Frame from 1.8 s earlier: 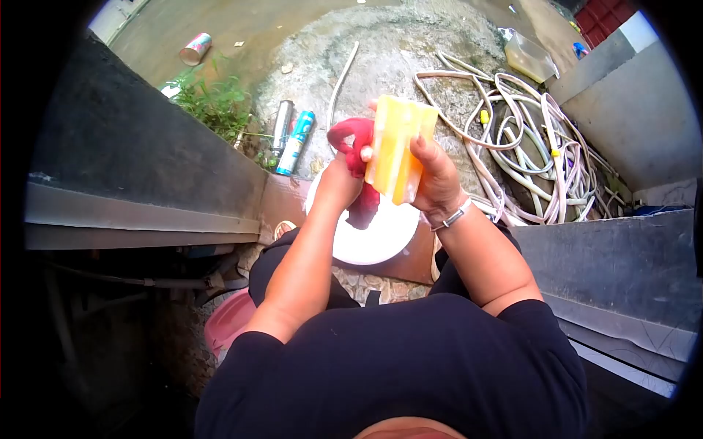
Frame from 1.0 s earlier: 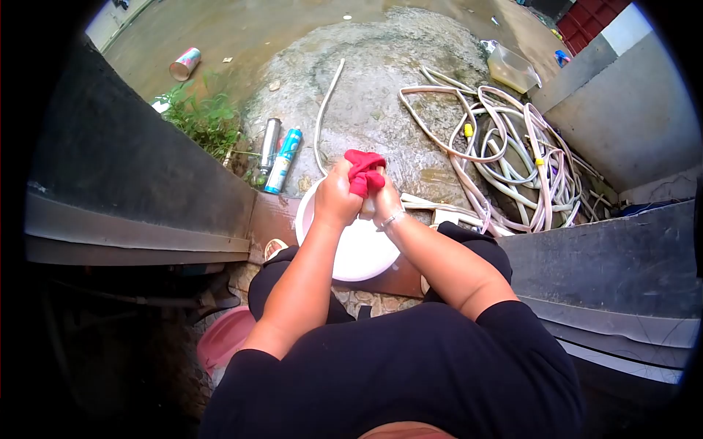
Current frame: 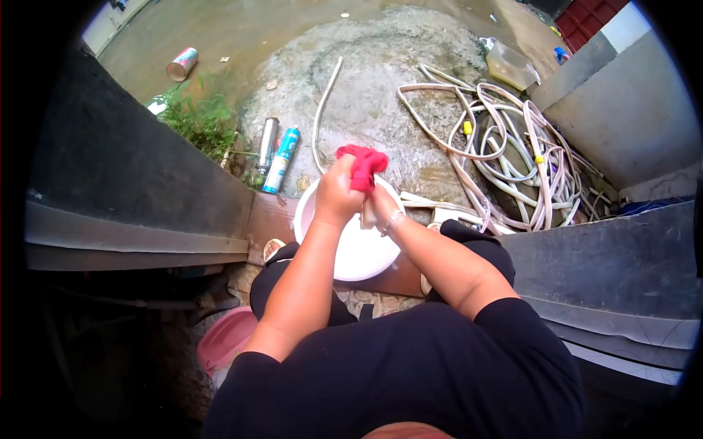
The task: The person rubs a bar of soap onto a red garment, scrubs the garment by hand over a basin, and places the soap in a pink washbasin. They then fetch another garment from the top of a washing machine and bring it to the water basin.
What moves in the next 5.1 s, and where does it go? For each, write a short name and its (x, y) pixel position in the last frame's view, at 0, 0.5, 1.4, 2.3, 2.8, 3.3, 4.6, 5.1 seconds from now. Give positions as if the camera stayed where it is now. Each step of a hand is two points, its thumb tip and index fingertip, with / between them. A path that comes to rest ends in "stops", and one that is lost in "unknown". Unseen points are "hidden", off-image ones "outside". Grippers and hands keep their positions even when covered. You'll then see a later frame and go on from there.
red garment: (364, 166) (387, 179) (369, 188) (341, 169) (348, 167) (376, 169) (351, 173) (392, 175)
yellow bar of soap: (368, 215) hidden hidden (375, 217) (364, 167) hidden (379, 196) (346, 182)
left hand: (365, 164)/(363, 158) (396, 204)/(400, 190) (336, 160)/(336, 160) (325, 158)/(316, 151) (358, 175)/(358, 163) (387, 183)/(386, 169) (359, 180)/(350, 153) (376, 189)/(379, 172)
right hand: (369, 178)/(360, 186) (382, 163)/(371, 164) (350, 200)/(351, 167) (359, 180)/(357, 186) (355, 170)/(369, 139) (377, 171)/(362, 179) (384, 147)/(351, 159) (339, 199)/(338, 154)

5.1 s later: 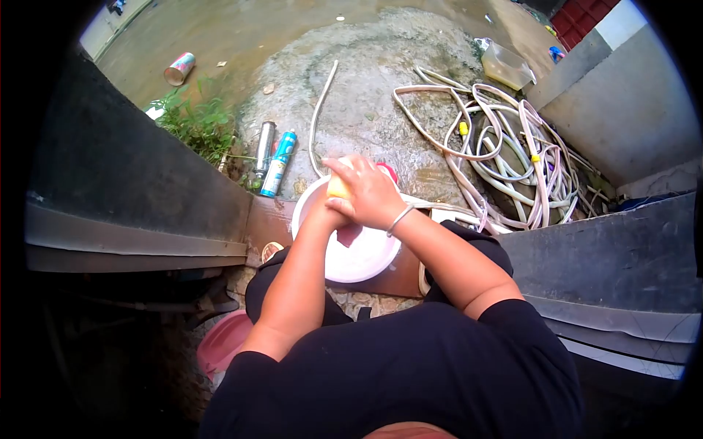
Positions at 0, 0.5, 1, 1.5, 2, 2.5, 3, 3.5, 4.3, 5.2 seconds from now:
red garment: (386, 176) (365, 192) (364, 175) (361, 170) (337, 165) (364, 162) (330, 173) (345, 176) (340, 175) (315, 170)
yellow bar of soap: (341, 183) (390, 196) (380, 203) (369, 210) (364, 196) (370, 210) (363, 192) (358, 204) (358, 205) (387, 218)
left hand: (370, 190)/(373, 173) (370, 199)/(365, 175) (358, 181)/(347, 166) (373, 184)/(346, 146) (332, 158)/(321, 141) (374, 176)/(351, 143) (324, 156)/(320, 149) (354, 168)/(346, 158) (346, 171)/(341, 159) (322, 169)/(314, 154)
right hand: (333, 200)/(332, 156) (368, 155)/(365, 154) (372, 157)/(352, 162) (372, 157)/(344, 163) (363, 161)/(346, 182) (367, 160)/(346, 160) (379, 159)/(347, 168) (365, 170)/(347, 175) (364, 170)/(342, 178) (374, 188)/(368, 197)

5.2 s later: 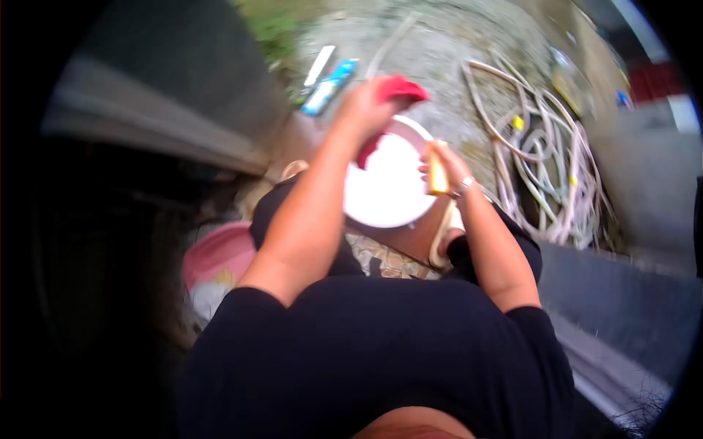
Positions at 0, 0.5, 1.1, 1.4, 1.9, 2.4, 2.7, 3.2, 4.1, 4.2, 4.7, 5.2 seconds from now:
red garment: (395, 97) (391, 114) (392, 183) (403, 197) (383, 194) (368, 171) (376, 181) (422, 169) (422, 174) (424, 174) (431, 172) (409, 165)
yellow bar of soap: (437, 173) (462, 130) (444, 148) (436, 157) (412, 162) (401, 147) (410, 150) (404, 140) (200, 302) (197, 314) stops
left hand: (404, 98)/(399, 81) (381, 126)/(379, 104) (406, 129)/(399, 131) (441, 157)/(415, 151) (424, 166)/(412, 158) (407, 143)/(401, 138) (415, 139)/(407, 137) (406, 129)/(394, 129) (190, 287)/(196, 284) (188, 302)/(194, 298) (189, 307)/(197, 306) (190, 300)/(192, 306)
right hand: (436, 139)/(425, 147) (461, 91)/(427, 85) (447, 117)/(430, 106) (447, 117)/(431, 118) (434, 130)/(416, 129) (433, 138)/(439, 119) (390, 166)/(389, 142) (432, 156)/(427, 135) (440, 172)/(428, 152) (444, 175)/(432, 155) (451, 172)/(446, 158) (426, 164)/(420, 153)

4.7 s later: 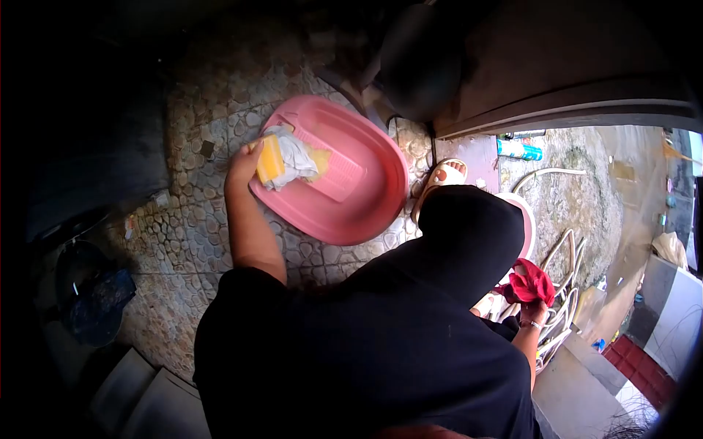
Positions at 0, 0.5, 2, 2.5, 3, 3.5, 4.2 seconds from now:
red garment: (529, 283) (532, 270) (531, 262) (556, 274) (576, 301) (573, 288) (560, 292)
left hand: (261, 139)/(262, 146) (269, 135)/(256, 138) (290, 149)/(248, 136) (358, 116)/(347, 100) (578, 297)/(593, 274) (567, 304)/(574, 304) (587, 272)/(581, 267)
right hand: (542, 298)/(540, 285) (543, 284)/(540, 271) (545, 275)/(542, 264) (569, 292)/(573, 274) (586, 311)/(589, 300) (585, 286)/(580, 278) (585, 277)/(582, 275)

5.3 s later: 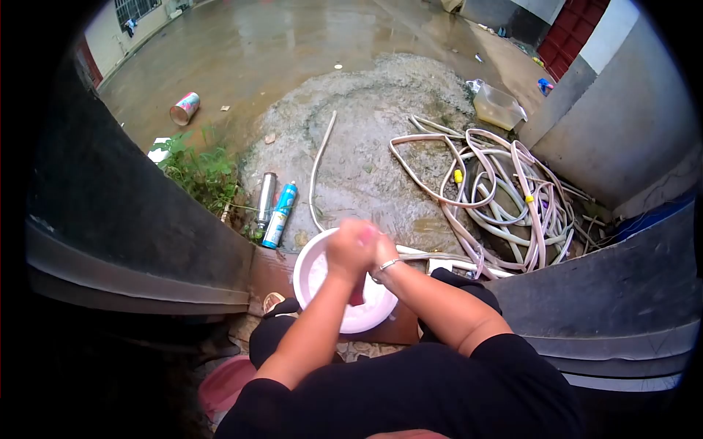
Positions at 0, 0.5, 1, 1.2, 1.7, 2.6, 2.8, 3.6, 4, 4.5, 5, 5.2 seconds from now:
red garment: (361, 261) (361, 265) (371, 266) (372, 271) (371, 246) (366, 229) (384, 238) (358, 240) (359, 240) (375, 244) (362, 249) (362, 241)
left hand: (373, 230)/(365, 230) (358, 222)/(349, 231) (375, 232)/(367, 239) (376, 237)/(369, 240) (385, 260)/(364, 211) (360, 227)/(357, 225) (386, 250)/(378, 245) (343, 215)/(335, 205) (348, 228)/(344, 218) (375, 230)/(361, 240) (346, 216)/(342, 227) (353, 219)/(342, 221)

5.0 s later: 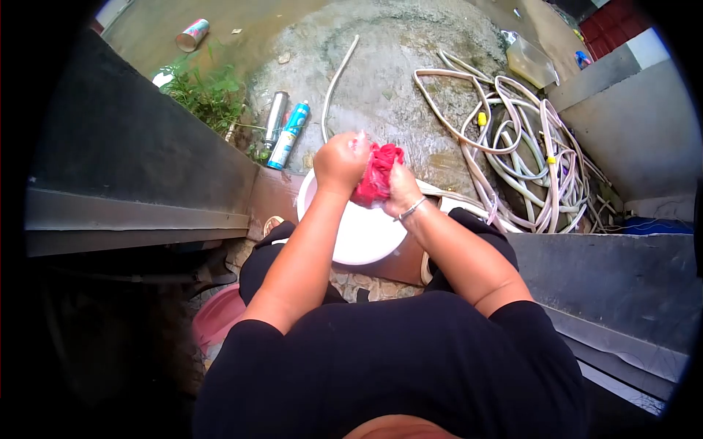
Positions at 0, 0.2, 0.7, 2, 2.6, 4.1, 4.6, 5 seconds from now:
red garment: (379, 173) (380, 164) (374, 155) (373, 159) (370, 148) (388, 148) (381, 173) (371, 149)
left hand: (366, 134)/(359, 147) (373, 139)/(360, 139) (368, 143)/(364, 128) (359, 135)/(350, 132) (373, 156)/(369, 132) (369, 160)/(370, 146) (387, 179)/(383, 136) (373, 150)/(362, 141)
right hand: (380, 146)/(368, 151) (389, 137)/(377, 140) (397, 138)/(375, 139) (392, 139)/(381, 137) (399, 139)/(377, 142) (412, 122)/(401, 125) (374, 163)/(372, 161) (394, 147)/(362, 164)

